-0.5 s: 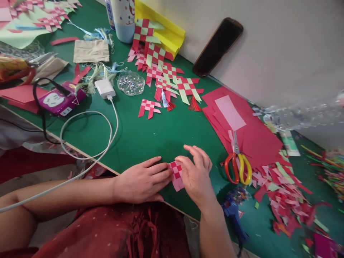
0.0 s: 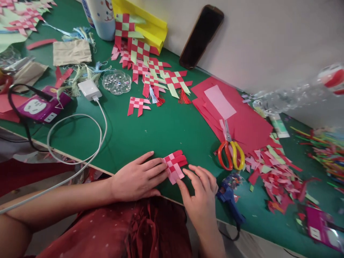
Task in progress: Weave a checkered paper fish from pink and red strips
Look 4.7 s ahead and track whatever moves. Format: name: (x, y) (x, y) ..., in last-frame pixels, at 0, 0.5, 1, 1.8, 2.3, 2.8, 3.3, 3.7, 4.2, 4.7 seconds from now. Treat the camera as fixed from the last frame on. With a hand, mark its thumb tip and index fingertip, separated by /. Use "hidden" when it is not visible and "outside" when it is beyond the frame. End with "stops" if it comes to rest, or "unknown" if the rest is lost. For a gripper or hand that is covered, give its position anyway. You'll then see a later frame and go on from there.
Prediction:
left hand: (160, 194)/(169, 174) (158, 197)/(170, 177) (156, 196)/(171, 178) (157, 192)/(173, 178) (160, 192)/(172, 180) (159, 191)/(171, 179) (176, 162)/(171, 164) (173, 159)/(180, 155) (172, 161)/(177, 159) (175, 163)/(178, 160)
right hand: (181, 178)/(183, 170) (185, 182)/(183, 173) (187, 178)/(184, 173) (183, 160)/(183, 159) (181, 160)/(179, 158) (183, 158)/(180, 152) (183, 162)/(183, 153) (183, 165)/(185, 155) (189, 170)/(192, 159) (234, 212)/(240, 201)

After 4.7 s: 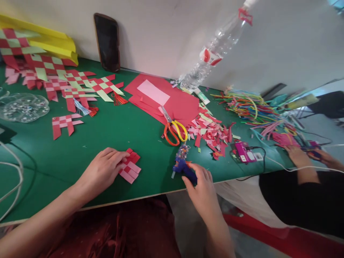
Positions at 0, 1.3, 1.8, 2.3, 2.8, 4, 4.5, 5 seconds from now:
blue hot glue gun: (183, 165) (202, 162) (195, 171) (179, 170) (177, 170) (155, 161) (153, 165) (151, 166)
left hand: (124, 162)/(129, 158) (122, 160)/(129, 153) (122, 161)/(130, 152) (123, 161)/(130, 150) (122, 160)/(129, 159) (121, 158)/(127, 161) (120, 159)/(129, 160) (118, 161)/(126, 163)
right hand: (187, 174)/(189, 164) (200, 172)/(201, 164) (201, 171)/(185, 175) (185, 173)/(175, 182) (182, 174)/(174, 186) (154, 164)/(149, 163) (149, 169)/(146, 160) (148, 171)/(146, 159)

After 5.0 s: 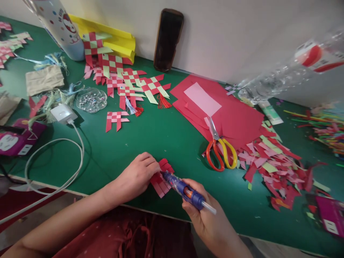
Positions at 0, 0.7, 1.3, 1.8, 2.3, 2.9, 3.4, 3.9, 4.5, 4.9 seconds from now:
blue hot glue gun: (185, 191) (186, 191) (185, 193) (227, 182) (217, 186) (218, 192) stops
left hand: (152, 170)/(159, 176) (153, 170)/(160, 175) (153, 170)/(159, 176) (153, 169)/(159, 168) (154, 170)/(157, 170) (155, 168)/(158, 170) (155, 171)/(156, 174) (152, 181)/(156, 174) (154, 184)/(158, 172) (154, 183)/(159, 173)
right hand: (184, 199)/(182, 182) (185, 202)/(183, 184) (184, 203)/(183, 184) (215, 197)/(231, 175) (211, 192)/(215, 177) (166, 169)/(166, 170) (167, 166)/(168, 161) (168, 168)/(168, 159) (176, 175)/(174, 165) (170, 193)/(165, 182)

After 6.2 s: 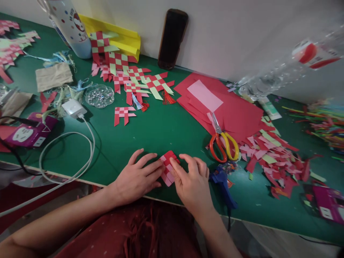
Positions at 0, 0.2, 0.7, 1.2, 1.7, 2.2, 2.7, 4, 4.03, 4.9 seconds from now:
left hand: (161, 183)/(164, 169) (160, 182)/(164, 170) (161, 181)/(164, 170) (161, 180)/(166, 168) (160, 180)/(167, 167) (158, 183)/(166, 168) (160, 183)/(168, 169) (155, 189)/(163, 176) (155, 190)/(162, 176) (153, 198)/(165, 183)
right hand: (174, 170)/(171, 160) (171, 170)/(167, 161) (174, 168)/(169, 160) (197, 175)/(193, 162) (183, 187)/(177, 176) (180, 185)/(176, 175) (181, 185)/(177, 175) (172, 188)/(174, 186) (172, 188)/(174, 186) (215, 191)/(218, 182)

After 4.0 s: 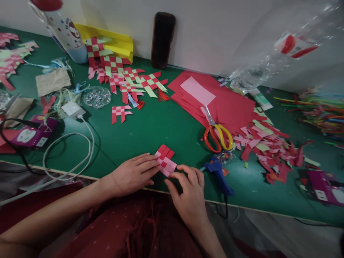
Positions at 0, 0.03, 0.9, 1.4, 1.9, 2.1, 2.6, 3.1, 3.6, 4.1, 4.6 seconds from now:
blue hot glue gun: (218, 171) (218, 171) (216, 171) (218, 172) (200, 187) (190, 195) (184, 192) (185, 191) (185, 189) (186, 187) (192, 190)
left hand: (153, 181)/(160, 168) (154, 181)/(160, 168) (151, 189)/(162, 174) (148, 190)/(160, 177) (151, 188)/(160, 171) (151, 188)/(160, 171) (149, 185)/(159, 166) (146, 179)/(160, 164) (147, 181)/(159, 177) (147, 182)/(161, 171) (147, 182)/(160, 171)
right hand: (170, 178)/(171, 176) (169, 178)/(171, 176) (209, 177)/(212, 169) (221, 183)/(227, 165) unknown

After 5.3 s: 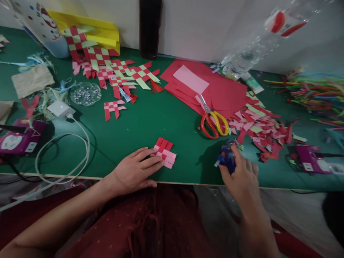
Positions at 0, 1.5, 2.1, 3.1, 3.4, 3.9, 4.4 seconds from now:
pink and red woven paper piece: (164, 153) (160, 154) (165, 161) (166, 159) stops
blue hot glue gun: (227, 157) (225, 158) (255, 171) (196, 178) (194, 178) stops
left hand: (157, 185)/(164, 163) (165, 193)/(164, 164) (163, 159)/(174, 149) (165, 160)/(166, 166) (163, 161)/(163, 169) stops
right hand: (222, 162)/(233, 146) (222, 165)/(234, 152) (241, 173)/(244, 163) (198, 188)/(190, 174) (196, 187)/(188, 172) (193, 186)/(189, 169) (193, 186)/(188, 169)

